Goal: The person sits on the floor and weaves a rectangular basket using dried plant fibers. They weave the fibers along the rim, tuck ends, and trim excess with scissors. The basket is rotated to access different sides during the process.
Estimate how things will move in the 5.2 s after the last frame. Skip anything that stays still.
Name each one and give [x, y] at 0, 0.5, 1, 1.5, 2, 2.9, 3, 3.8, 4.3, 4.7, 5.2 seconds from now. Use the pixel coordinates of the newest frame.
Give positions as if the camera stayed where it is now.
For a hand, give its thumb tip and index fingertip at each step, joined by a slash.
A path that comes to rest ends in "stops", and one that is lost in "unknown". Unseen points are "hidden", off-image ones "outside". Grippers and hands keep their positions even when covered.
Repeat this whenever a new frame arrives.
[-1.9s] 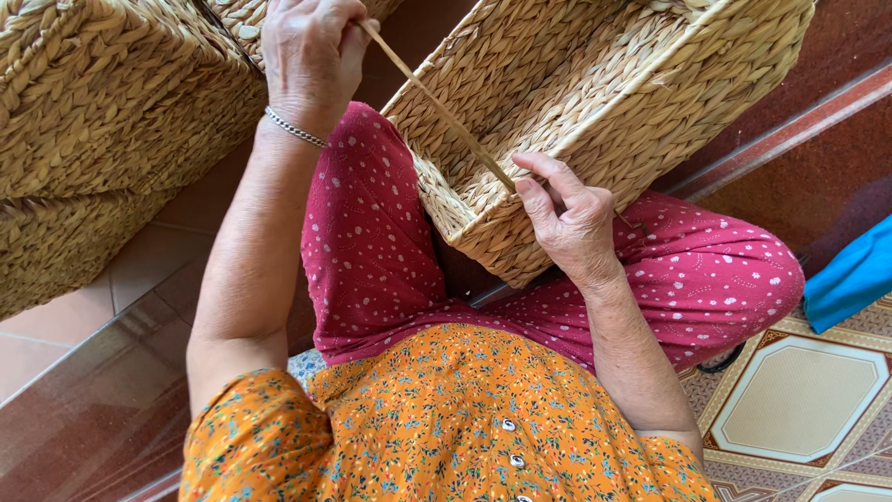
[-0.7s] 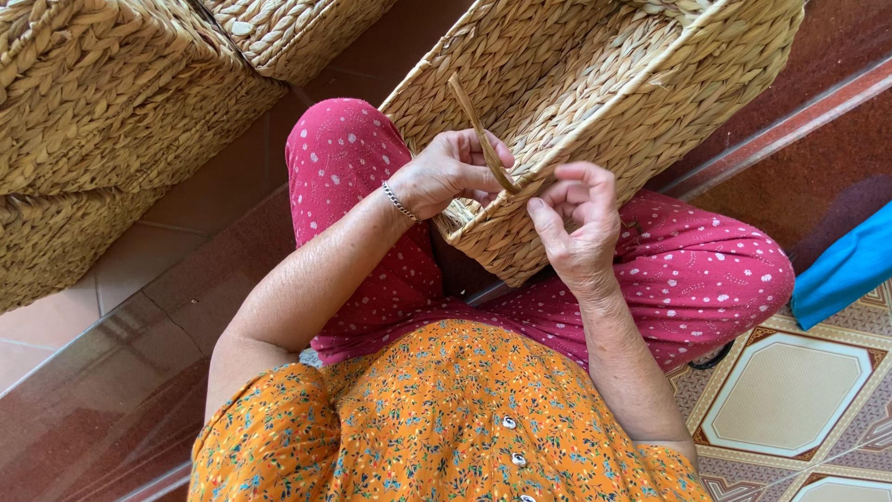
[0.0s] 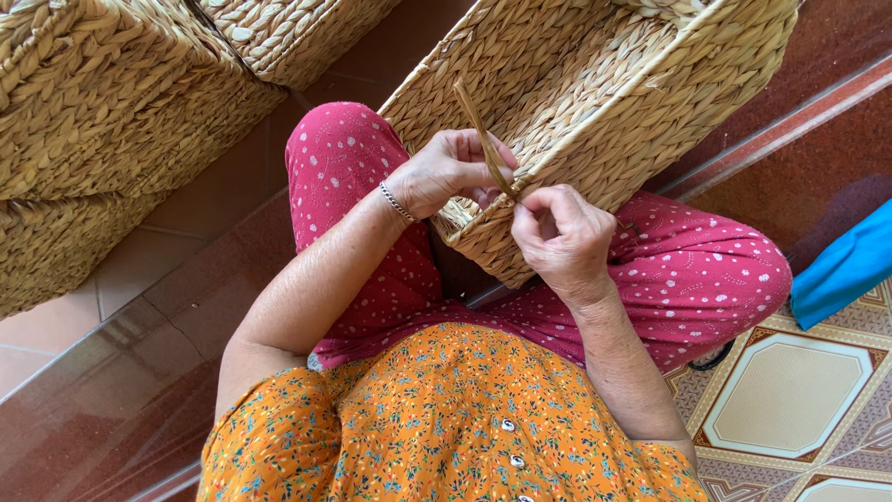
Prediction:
dried plant fiber strand: [485, 142] [588, 268] [532, 215] [525, 225] [527, 237] [457, 150] [414, 111] [430, 123] [479, 122] [488, 123] [486, 126]
left hand: [504, 169]/[510, 161] [501, 178]/[511, 174] [517, 204]/[506, 183] [518, 202]/[506, 199] [512, 212]/[502, 173] [430, 106]/[441, 104] [395, 70]/[406, 64] [390, 54]/[390, 66] [477, 187]/[482, 175] [485, 196]/[491, 178] [488, 197]/[492, 188]
right hand: [529, 201]/[536, 204] [659, 349]/[665, 348] [539, 226]/[551, 210] [525, 240]/[539, 246] [522, 259]/[540, 266] [508, 183]/[510, 173] [507, 184]/[506, 171] [503, 216]/[513, 156] [503, 213]/[522, 154] [501, 211]/[514, 206] [495, 213]/[503, 210]

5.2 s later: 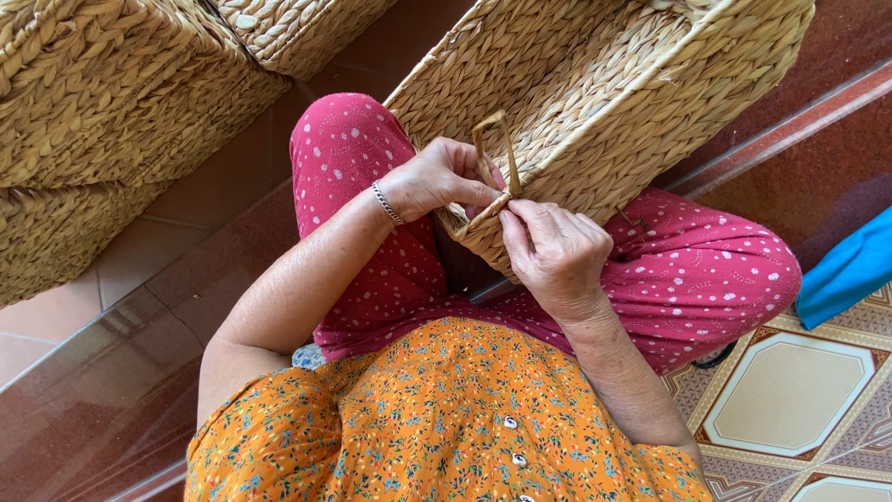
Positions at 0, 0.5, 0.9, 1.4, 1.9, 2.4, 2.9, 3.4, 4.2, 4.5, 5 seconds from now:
dried plant fiber strand: [498, 123] [531, 236] [556, 277] [537, 275] [516, 237] [543, 282] [473, 202] [465, 134] [451, 145] [454, 180] [459, 178]
left hand: [496, 195]/[500, 186] [500, 179]/[509, 178] [500, 192]/[514, 180] [509, 209]/[508, 176] [513, 209]/[509, 192] [505, 228]/[506, 186] [501, 178]/[490, 175] [443, 79]/[442, 76] [434, 84]/[442, 82] [484, 182]/[488, 177] [497, 192]/[499, 171]
right hand: [505, 212]/[514, 209] [570, 267]/[570, 272] [612, 346]/[613, 346] [517, 231]/[519, 239] [514, 251]/[519, 267] [538, 261]/[532, 277] [513, 195]/[516, 156] [508, 208]/[520, 168] [528, 228]/[508, 205] [528, 227]/[510, 205] [508, 216]/[514, 203]

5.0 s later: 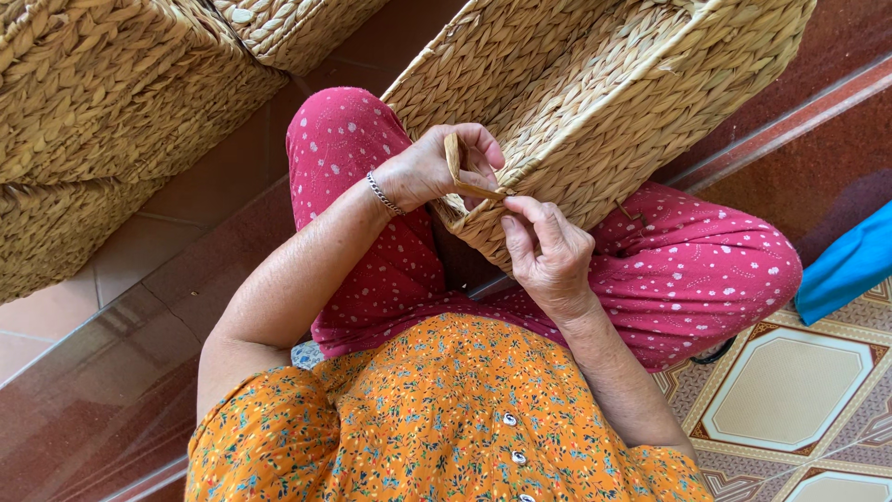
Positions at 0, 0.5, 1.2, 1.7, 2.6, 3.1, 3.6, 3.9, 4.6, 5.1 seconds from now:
dried plant fiber strand: [457, 174] [459, 179] [538, 264] [513, 218] [503, 254] [428, 137] [432, 132] [453, 159] [472, 180] [475, 180]
left hand: [496, 189]/[497, 167] [494, 182]/[506, 162] [491, 197]/[500, 181] [505, 201]/[495, 174] [498, 234]/[498, 193] [461, 156]/[470, 156] [444, 146]/[438, 117] [434, 109]/[420, 104] [477, 196]/[482, 179] [478, 200]/[495, 170]
right hand: [507, 213]/[513, 200] [500, 206]/[513, 202] [579, 324]/[581, 310] [513, 225]/[525, 224] [493, 271]/[505, 280] [495, 200]/[509, 165] [501, 198]/[515, 166] [492, 233]/[486, 215] [473, 243]/[484, 216] [480, 224]/[495, 216]

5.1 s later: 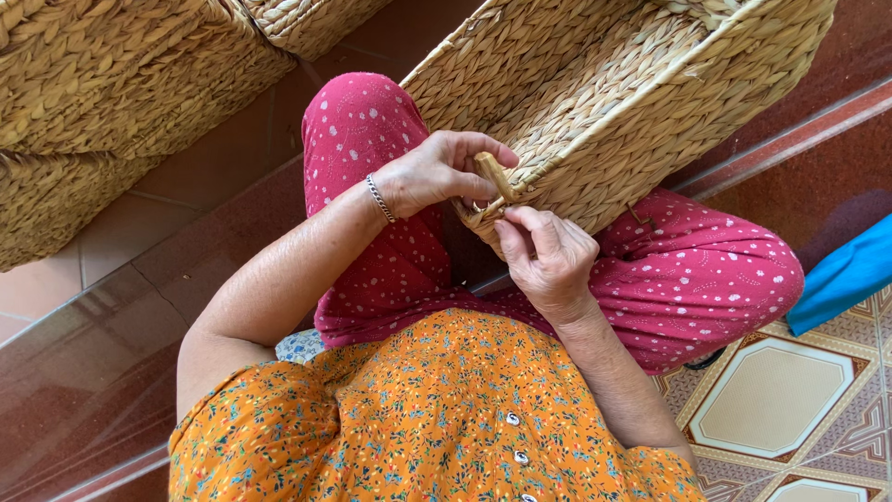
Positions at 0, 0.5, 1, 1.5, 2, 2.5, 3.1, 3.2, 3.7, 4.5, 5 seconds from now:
dried plant fiber strand: [493, 174] [514, 216] [527, 255] [525, 283] [518, 251] [457, 255] [462, 152] [464, 139] [492, 168] [490, 182] [494, 186]
left hand: [495, 195]/[512, 166] [496, 187]/[502, 176] [508, 208]/[504, 188] [522, 206]/[505, 183] [526, 194]/[507, 199] [505, 208]/[510, 191] [477, 150]/[465, 108] [472, 162]/[476, 122] [483, 146]/[485, 155] [496, 199]/[501, 187] [493, 205]/[505, 194]
right hand: [497, 220]/[514, 213] [528, 237]/[539, 243] [589, 294]/[572, 301] [508, 235]/[512, 242] [507, 241]/[518, 253] [501, 254]/[510, 244] [501, 226]/[513, 202] [500, 230]/[508, 208] [493, 234]/[507, 207] [497, 233]/[512, 208] [499, 213]/[518, 206]

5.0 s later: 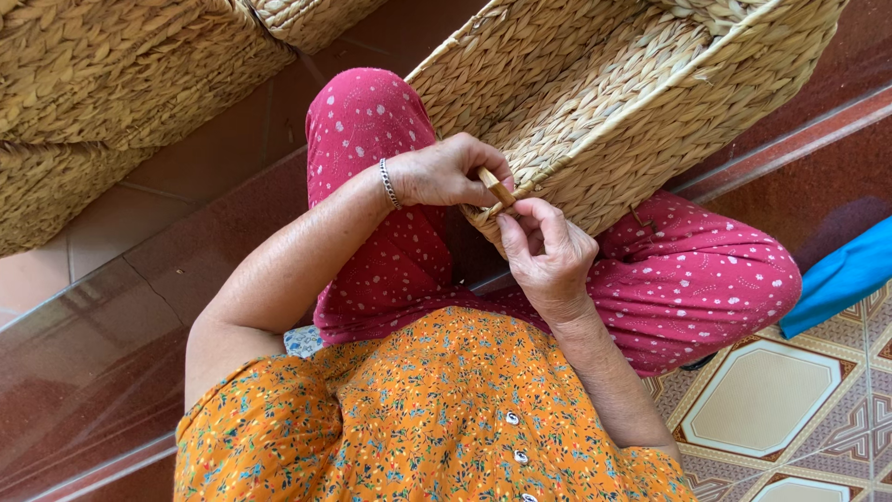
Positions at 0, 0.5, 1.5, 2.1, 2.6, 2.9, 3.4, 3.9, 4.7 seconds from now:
dried plant fiber strand: [496, 187] [494, 190] [506, 237] [506, 234] [488, 199] [465, 152] [480, 149] [490, 172] [492, 180]
left hand: [495, 206]/[506, 196] [495, 206]/[505, 201] [520, 210]/[500, 203] [504, 211]/[501, 184] [479, 195]/[481, 191] [482, 166]/[464, 114] [470, 168]/[490, 139] [480, 161]/[488, 155] [489, 191]/[503, 175]
right hand: [501, 214]/[520, 207] [505, 212]/[517, 211] [496, 248]/[509, 249] [496, 256]/[516, 272] [495, 227]/[510, 207] [500, 199]/[516, 166] [486, 230]/[499, 201] [491, 223]/[502, 202] [485, 227]/[505, 206]

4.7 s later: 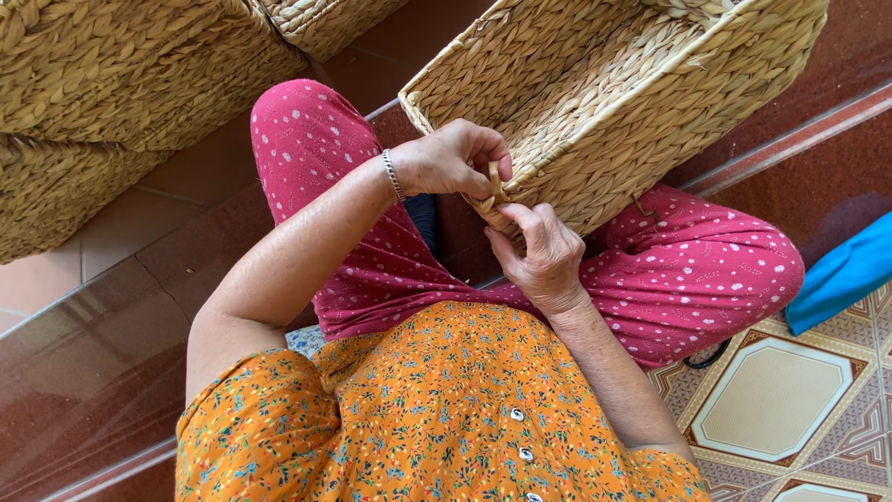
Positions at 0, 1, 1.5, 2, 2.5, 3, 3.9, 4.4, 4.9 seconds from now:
rectangular woven basket: [604, 100] [600, 105] [603, 104] [599, 105] [591, 101] [603, 107] [640, 135] [638, 131] [634, 128]
dried plant fiber strand: [495, 181] [504, 243] [499, 228] [505, 234] [464, 175] [626, 169] [760, 191] [756, 177] [749, 172]
left hand: [491, 192]/[505, 177] [489, 220]/[487, 198] [496, 222]/[498, 188] [486, 234]/[487, 190] [476, 195]/[475, 191] [589, 158]/[607, 163] [719, 207]/[743, 175] [715, 184]/[739, 171] [705, 196]/[724, 171]
right hand: [488, 228]/[507, 206] [514, 261]/[517, 262] [497, 241]/[504, 257] [502, 253]/[502, 269] [488, 241]/[531, 197] [642, 226]/[682, 191] [749, 236]/[808, 200] [738, 230]/[799, 200] [742, 228]/[793, 231]

